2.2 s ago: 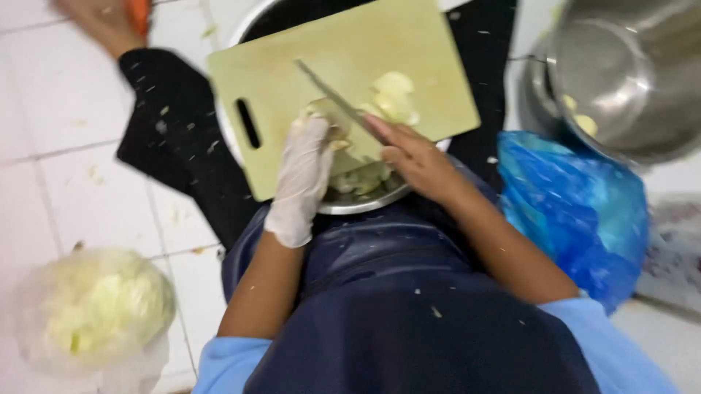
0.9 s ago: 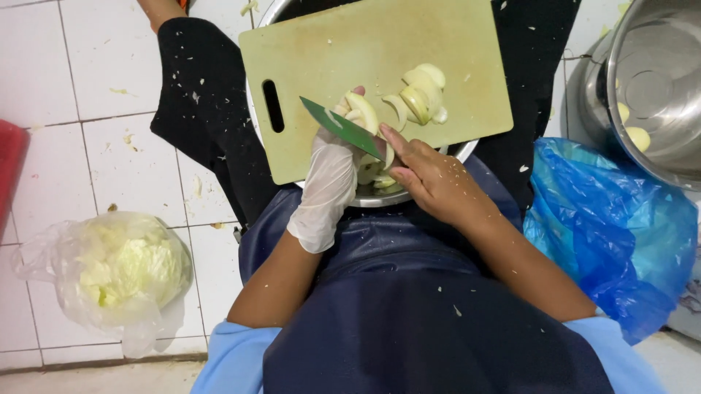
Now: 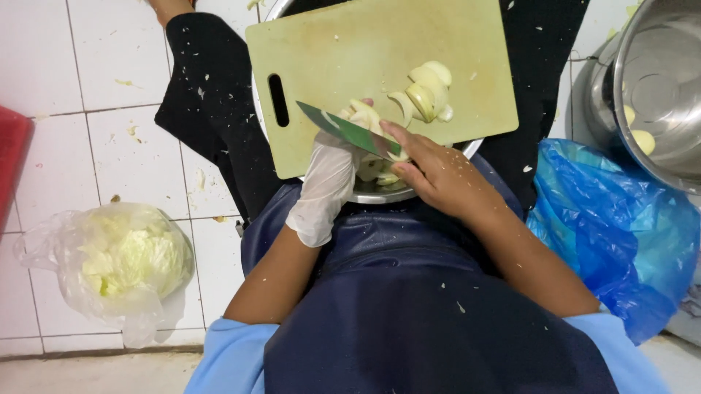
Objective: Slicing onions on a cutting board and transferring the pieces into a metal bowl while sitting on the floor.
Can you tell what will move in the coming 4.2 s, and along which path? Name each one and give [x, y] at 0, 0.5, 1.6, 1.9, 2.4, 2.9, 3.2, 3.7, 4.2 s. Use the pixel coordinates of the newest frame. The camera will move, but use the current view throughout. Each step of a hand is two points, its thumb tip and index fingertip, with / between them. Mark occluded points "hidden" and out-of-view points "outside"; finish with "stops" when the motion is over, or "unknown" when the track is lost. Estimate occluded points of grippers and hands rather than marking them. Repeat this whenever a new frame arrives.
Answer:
kitchen knife with pale handle: [364, 139] [360, 129] [362, 127] [366, 133] [366, 148] [362, 123] [362, 134] [364, 141] [367, 137]
partly sliced onion half: [363, 116] [370, 115] [363, 109] [367, 110] [374, 112] [377, 117] [375, 119] [371, 116] [382, 123]
left hand: [368, 136]/[366, 111] [384, 127]/[376, 108] [368, 118]/[360, 95] [371, 119]/[369, 95] [372, 117]/[377, 102] [394, 127]/[390, 108] [382, 132]/[381, 114] [366, 116]/[368, 96] [390, 146]/[390, 113]
right hand: [394, 166]/[382, 123] [391, 157]/[381, 111] [398, 159]/[386, 114] [399, 161]/[388, 112] [401, 172]/[389, 120] [391, 156]/[393, 115] [398, 166]/[393, 116] [402, 171]/[394, 119] [403, 170]/[397, 125]

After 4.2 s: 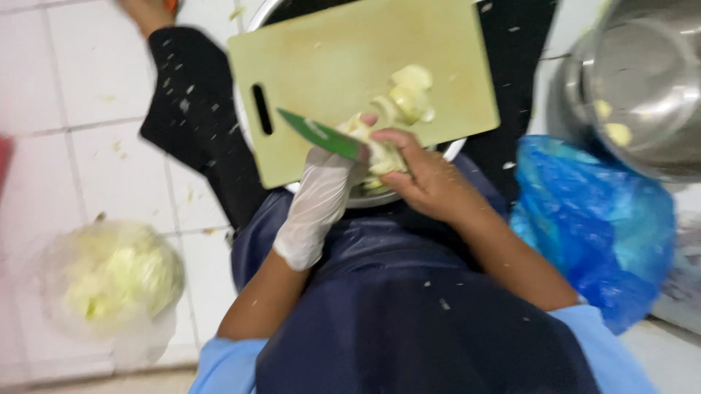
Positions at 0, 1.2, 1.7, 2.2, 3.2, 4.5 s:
kitchen knife with pale handle: [344, 146] [354, 160] [369, 173] [374, 153] [420, 103] [360, 106]
partly sliced onion half: [359, 130] [378, 180] hidden hidden hidden hidden
clump of onion pieces: [410, 94] [410, 94] [410, 94] [410, 94] [392, 119] [414, 197]
left hand: [369, 152]/[367, 121] [382, 187]/[377, 199] [386, 184]/[361, 166] [373, 172]/[362, 130] [404, 151]/[400, 120] [383, 198]/[386, 173]
right hand: [382, 176]/[373, 132] [397, 191]/[388, 166] [397, 191]/[396, 161] [405, 166]/[404, 129] [436, 131]/[430, 110] [399, 118]/[400, 103]

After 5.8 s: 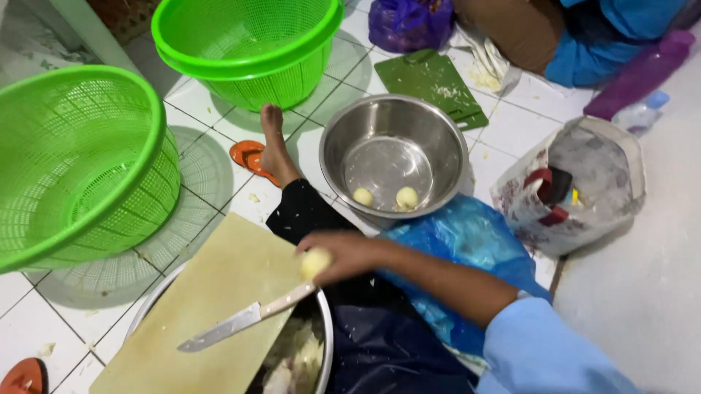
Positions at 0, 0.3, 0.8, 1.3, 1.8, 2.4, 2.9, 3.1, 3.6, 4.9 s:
kitchen knife with pale handle: [250, 316] [250, 316] [241, 297] [245, 308] [236, 312] [226, 310] [205, 321] [206, 330] [215, 314] [233, 324]
peeled onion: [315, 263] outside [174, 387] [197, 356] [201, 354] [209, 357] [209, 363] [225, 371] [205, 350] [212, 341]
right hand: [318, 283]/[298, 248] outside/[224, 382] [256, 319]/[232, 300] [236, 341]/[231, 322] [238, 348]/[227, 330] [229, 354]/[225, 319] [217, 347]/[206, 330] [219, 347]/[207, 332] [232, 339]/[219, 321] [239, 353]/[241, 343]

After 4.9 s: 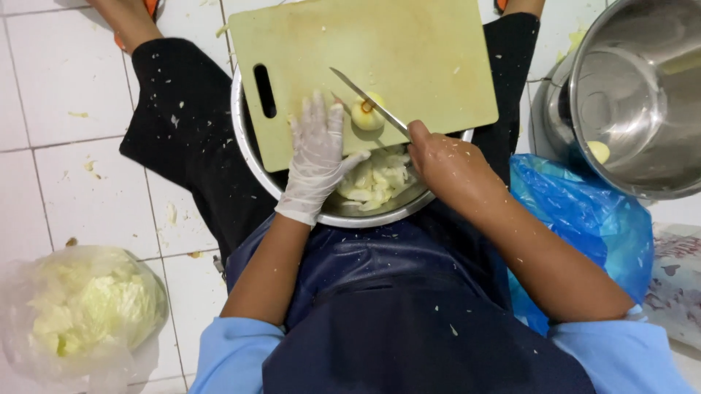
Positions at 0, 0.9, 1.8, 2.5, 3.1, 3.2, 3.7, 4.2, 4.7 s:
kitchen knife with pale handle: [386, 114] [393, 111] [410, 109] [402, 97] [394, 95] [393, 94] [385, 80] [378, 105] [368, 90]
peeled onion: [368, 112] [367, 112] [379, 111] [380, 99] [378, 99] [375, 100] [375, 95] [369, 110] [378, 96]
left hand: [364, 157]/[338, 101] [389, 135]/[359, 93] [400, 135]/[377, 89] [391, 121]/[372, 81] [393, 120]/[369, 86] [392, 119]/[368, 88] [390, 111]/[365, 82] unknown
right hand: [412, 150]/[421, 144] [416, 151]/[424, 141] [425, 146]/[427, 139] [418, 132]/[415, 122] [416, 134]/[424, 128] [415, 132]/[425, 128] [403, 119]/[414, 118] [388, 125]/[397, 121] [390, 128]/[397, 125]

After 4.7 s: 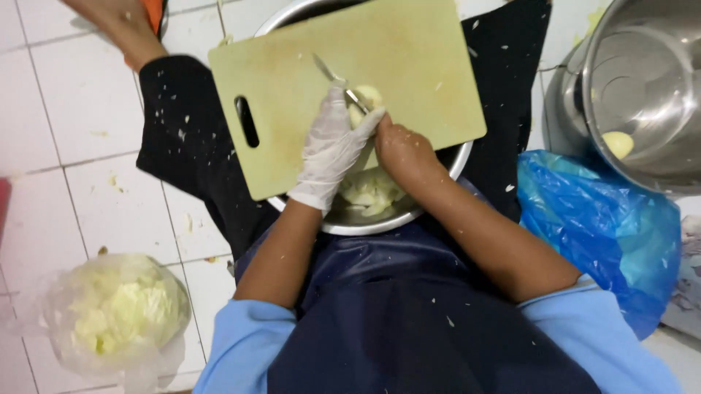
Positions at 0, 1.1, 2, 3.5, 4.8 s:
kitchen knife with pale handle: [355, 100] [352, 135] [338, 119] [344, 140] [327, 115]
peeled onion: [364, 105] [337, 115] [352, 141] [335, 118] [351, 146]
left hand: [381, 110]/[341, 76] [348, 110]/[341, 106] [350, 125]/[339, 115] [341, 125]/[339, 111] [354, 130]/[341, 112]
right hand: [378, 135]/[385, 132] [379, 163]/[373, 132] [372, 150]/[362, 114] [378, 161]/[365, 124] [359, 140]/[350, 106]

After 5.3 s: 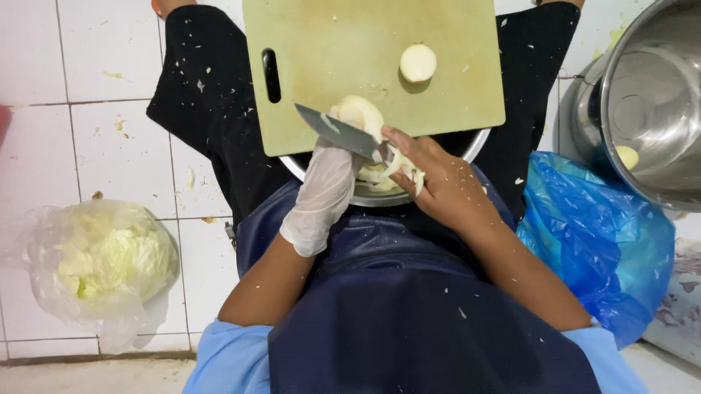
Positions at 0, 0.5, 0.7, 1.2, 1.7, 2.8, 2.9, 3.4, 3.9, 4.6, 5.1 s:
kitchen knife with pale handle: [359, 142] [356, 106] [357, 133] [358, 148] [358, 126] [403, 153] [404, 150] [417, 162] [427, 177] [407, 148] [400, 171]
pale green cutting board: [373, 60] [373, 60] [373, 60] [373, 60] [373, 60] [373, 60] [373, 60] [386, 106] [378, 104] [370, 102] [358, 105]
peeled onion: [359, 117] [386, 165] [360, 119] [359, 123] [371, 126] [355, 158] [345, 152] [289, 93] [288, 97] [295, 98] [308, 91]
left hand: [349, 121]/[360, 119] [392, 145]/[385, 120] [370, 123]/[374, 112] [346, 124]/[356, 121] [368, 133]/[376, 130] [360, 150]/[368, 148] [343, 154]/[357, 141] [300, 93]/[288, 73] [297, 94]/[283, 78] [301, 98]/[292, 82] [316, 89]/[306, 72]
right hand: [391, 172]/[387, 130] [383, 147]/[378, 110] [388, 160]/[382, 119] [390, 175]/[386, 129] [385, 161]/[385, 117] [421, 186]/[411, 130] [423, 183]/[406, 142] [419, 177]/[406, 148] [470, 187]/[438, 167] [435, 167]/[425, 154] [428, 182]/[424, 165]

